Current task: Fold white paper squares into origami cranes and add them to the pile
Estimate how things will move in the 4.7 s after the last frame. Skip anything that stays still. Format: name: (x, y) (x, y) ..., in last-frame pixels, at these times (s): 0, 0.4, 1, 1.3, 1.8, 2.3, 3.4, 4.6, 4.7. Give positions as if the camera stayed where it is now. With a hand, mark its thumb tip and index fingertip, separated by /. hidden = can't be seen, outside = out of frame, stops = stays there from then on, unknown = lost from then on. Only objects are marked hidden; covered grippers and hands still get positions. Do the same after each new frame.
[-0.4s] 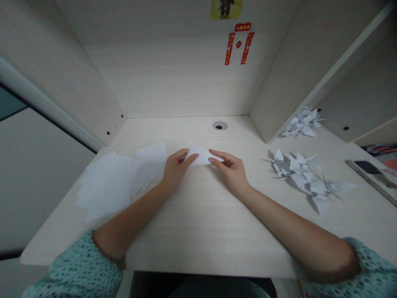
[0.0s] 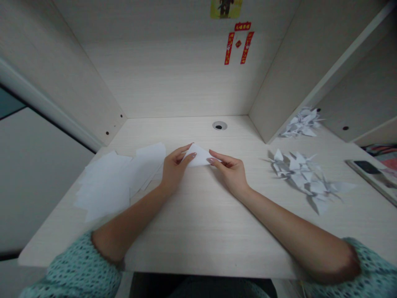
white paper square: (199, 156) (200, 158) (203, 162) (203, 163) (203, 164) (203, 165) (207, 161) (202, 160) (202, 160)
left hand: (196, 155)/(192, 145) (198, 157)/(194, 146) (200, 159)/(198, 148) (200, 159)/(198, 149) (200, 159)/(198, 151) (201, 160)/(198, 152) (200, 158)/(200, 159) (197, 154)/(197, 157) (197, 154)/(197, 157)
right hand: (210, 160)/(209, 153) (209, 162)/(209, 148) (209, 162)/(206, 154) (210, 161)/(205, 154) (210, 162)/(204, 155) (209, 163)/(204, 156) (204, 163)/(203, 162) (204, 163)/(207, 173) (203, 163)/(207, 173)

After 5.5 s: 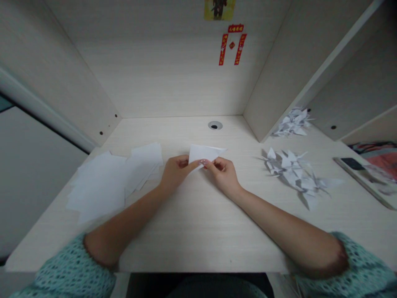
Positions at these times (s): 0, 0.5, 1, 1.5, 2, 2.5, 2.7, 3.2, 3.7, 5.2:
white paper square: (201, 155) (198, 156) (198, 156) (196, 155) (199, 157) (199, 158) (200, 159) (204, 157) (200, 158) (185, 160)
left hand: (203, 161)/(201, 166) (200, 162)/(197, 167) (200, 163)/(197, 169) (198, 162)/(196, 166) (199, 163)/(200, 163) (201, 164)/(201, 161) (195, 158)/(195, 162) (197, 159)/(197, 165) (199, 160)/(198, 162) (186, 151)/(182, 160)
right hand: (203, 161)/(206, 170) (209, 154)/(210, 162) (214, 150)/(216, 153) (226, 143)/(226, 149) (204, 159)/(206, 168) (203, 160)/(205, 170) (203, 160)/(207, 171) (208, 155)/(209, 164) (205, 160)/(204, 167) (193, 174)/(198, 184)

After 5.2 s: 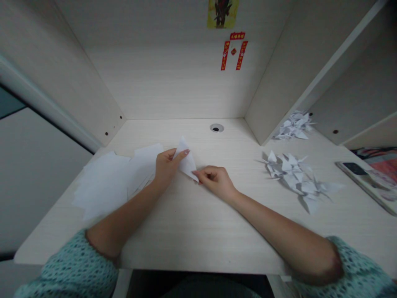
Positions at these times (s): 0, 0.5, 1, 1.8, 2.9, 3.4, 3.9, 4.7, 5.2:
white paper square: (187, 161) (188, 164) (186, 161) (187, 162) (185, 158) (192, 162) (191, 165) (192, 166) (199, 157)
left hand: (188, 152)/(183, 161) (190, 154)/(185, 164) (187, 152)/(184, 160) (188, 154)/(185, 163) (184, 149)/(179, 161) (197, 159)/(195, 162) (187, 149)/(188, 152) (179, 147)/(181, 143) (189, 155)/(192, 163)
right hand: (194, 175)/(199, 185) (193, 178)/(196, 189) (195, 173)/(199, 183) (195, 178)/(205, 186) (194, 186)/(199, 196) (201, 166)/(200, 163) (202, 166)/(197, 162) (205, 162)/(200, 161) (199, 168)/(203, 153)

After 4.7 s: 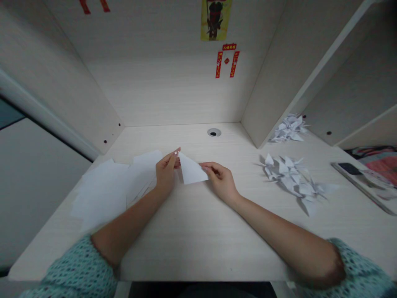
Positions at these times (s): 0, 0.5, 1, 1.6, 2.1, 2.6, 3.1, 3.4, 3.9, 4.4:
white paper square: (191, 171) (198, 162) (196, 162) (200, 159) (199, 165) (200, 165) (200, 159) (199, 158) (202, 155) (203, 161)
left hand: (178, 153)/(180, 149) (188, 160)/(191, 169) (186, 159)/(191, 166) (189, 160)/(189, 170) (198, 169)/(197, 166) (190, 162)/(192, 167) (188, 159)/(190, 167) (187, 157)/(188, 165) (187, 156)/(194, 164) (198, 158)/(194, 150)
right hand: (204, 168)/(199, 166) (198, 173)/(202, 158) (198, 174)/(201, 160) (213, 161)/(206, 168) (210, 162)/(212, 176) (212, 158)/(210, 159) (216, 158)/(213, 151) (212, 169)/(206, 156) (214, 159)/(212, 161) (211, 162)/(211, 155)

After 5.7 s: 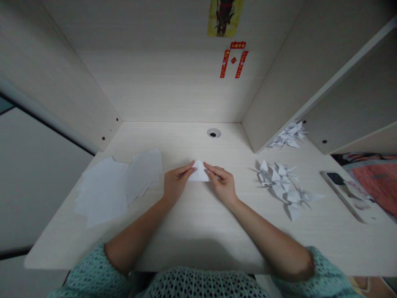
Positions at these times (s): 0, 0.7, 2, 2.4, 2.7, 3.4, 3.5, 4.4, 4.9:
white paper square: (199, 172) (194, 167) (202, 165) (200, 166) (198, 164) (198, 159) (201, 161) (198, 164) (195, 169)
left hand: (195, 170)/(194, 163) (191, 165)/(189, 161) (203, 174)/(202, 175) (202, 176)/(199, 181) (200, 173)/(197, 179) (198, 170)/(198, 172) (197, 170)/(197, 173) (186, 160)/(187, 162) (171, 152)/(171, 151)
right hand: (207, 171)/(202, 165) (202, 173)/(205, 168) (205, 171)/(206, 179) (218, 160)/(218, 168) (236, 151)/(231, 154) (205, 171)/(203, 171) (201, 175)/(198, 175) (197, 179)/(195, 182) (196, 184)/(198, 188)

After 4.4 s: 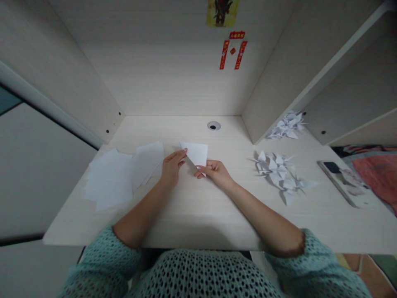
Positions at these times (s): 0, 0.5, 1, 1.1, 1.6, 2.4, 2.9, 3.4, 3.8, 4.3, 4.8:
left hand: (187, 150)/(187, 152) (172, 142)/(172, 142) (188, 152)/(192, 154) (190, 153)/(192, 156) (177, 147)/(177, 155) (181, 149)/(183, 149) (190, 154)/(190, 161) (189, 153)/(193, 156) (197, 159)/(197, 153) (190, 156)/(192, 157) (188, 154)/(190, 153)
right hand: (197, 167)/(195, 171) (196, 172)/(198, 176) (200, 164)/(198, 167) (199, 166)/(197, 167) (197, 170)/(197, 174) (201, 163)/(202, 167) (208, 158)/(209, 154) (208, 164)/(202, 160) (212, 159)/(206, 155) unknown

